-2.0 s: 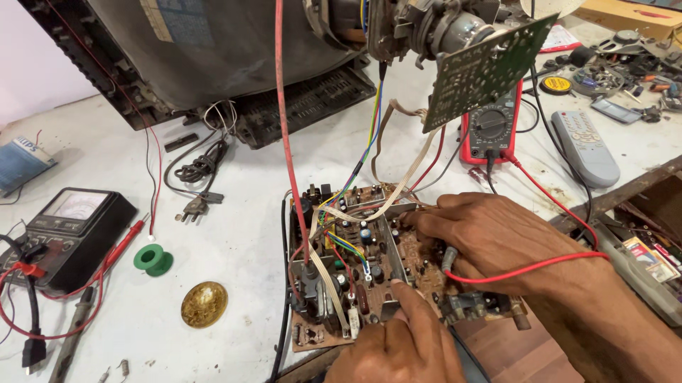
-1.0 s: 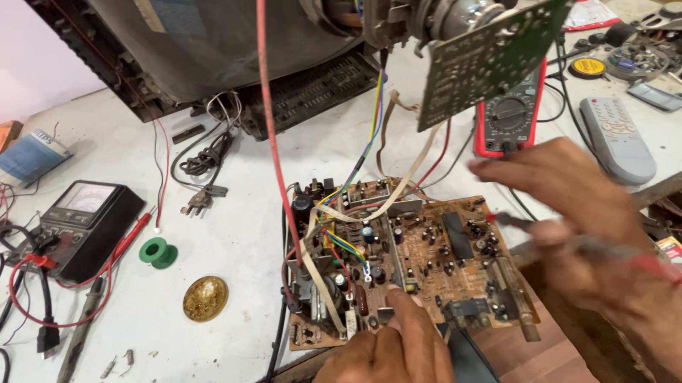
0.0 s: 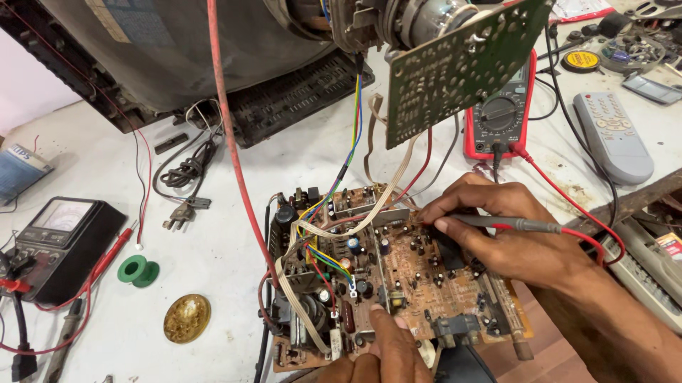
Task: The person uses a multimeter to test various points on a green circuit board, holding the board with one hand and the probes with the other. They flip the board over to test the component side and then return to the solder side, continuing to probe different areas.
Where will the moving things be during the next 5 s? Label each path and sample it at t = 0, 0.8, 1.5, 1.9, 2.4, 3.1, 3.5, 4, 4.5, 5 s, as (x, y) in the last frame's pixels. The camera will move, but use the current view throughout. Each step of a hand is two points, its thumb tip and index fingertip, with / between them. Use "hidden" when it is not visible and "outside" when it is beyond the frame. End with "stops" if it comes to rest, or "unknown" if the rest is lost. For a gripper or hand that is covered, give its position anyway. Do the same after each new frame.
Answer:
left hand: (392, 325)/(376, 312) (396, 332)/(379, 315) (397, 311)/(386, 300) (392, 320)/(384, 309) (408, 331)/(394, 315) (405, 334)/(396, 315) (405, 328)/(395, 316) (409, 329)/(395, 316) (402, 336)/(399, 315) (401, 342)/(400, 314)

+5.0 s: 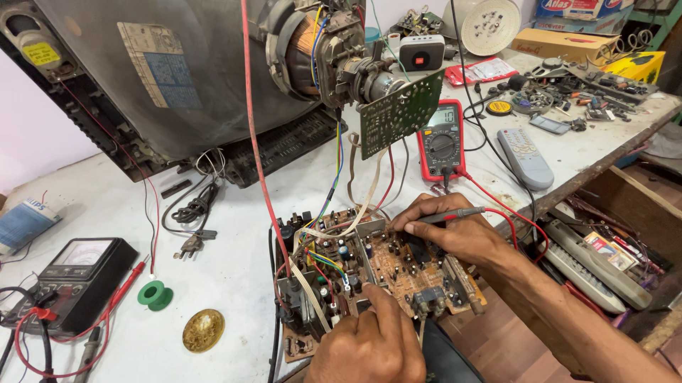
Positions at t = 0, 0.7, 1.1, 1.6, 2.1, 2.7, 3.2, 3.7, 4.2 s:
red and grey multimeter probe: (443, 216) (450, 216) (421, 244) (409, 243) (412, 251) (409, 252) (440, 238) (522, 308) (511, 306)
left hand: (382, 311)/(380, 289) (394, 324)/(379, 291) (402, 328)/(374, 300) (394, 325)/(370, 303) (385, 322)/(377, 295) (386, 317)/(380, 294) (389, 325)/(377, 296) outside/(360, 382) outside/(285, 379)
right hand: (410, 230)/(399, 230) (411, 230)/(398, 230) (394, 246)/(375, 239) (387, 248)/(371, 228) (387, 250)/(372, 232) (385, 252)/(370, 234) (404, 241)/(398, 222) (484, 306)/(481, 282) (489, 292)/(477, 277)

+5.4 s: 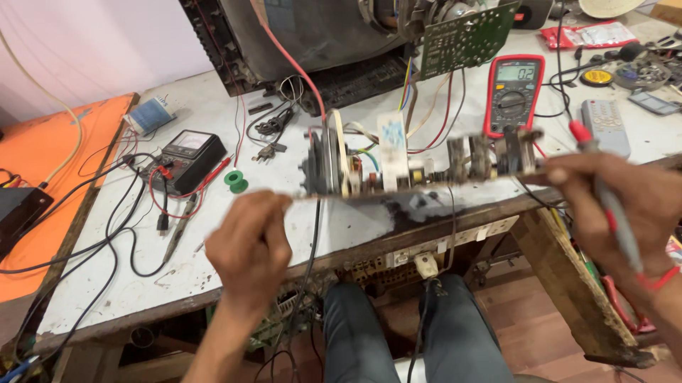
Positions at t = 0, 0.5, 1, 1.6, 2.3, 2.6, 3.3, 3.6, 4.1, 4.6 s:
green and brown main circuit board: (413, 181) (379, 175) stops
red and grey multimeter probe: (607, 200) (553, 129) (529, 128) (522, 137) (546, 167) (536, 250) (434, 276) (423, 271) (422, 269) (417, 270)
left hand: (279, 198)/(284, 201) (266, 115)/(268, 113) (291, 104)/(293, 99) (293, 106)/(295, 103) (272, 114)/(272, 109) (272, 114)/(272, 108) (267, 110)/(268, 103) stops
right hand: (564, 169)/(553, 163) (503, 118)/(497, 126) (481, 120)/(477, 130) (475, 123)/(472, 130) (526, 135)/(532, 119) (523, 212)/(532, 184) (417, 235)/(425, 227) (409, 233)/(414, 224) (409, 231)/(411, 223) (405, 234)/(408, 225)

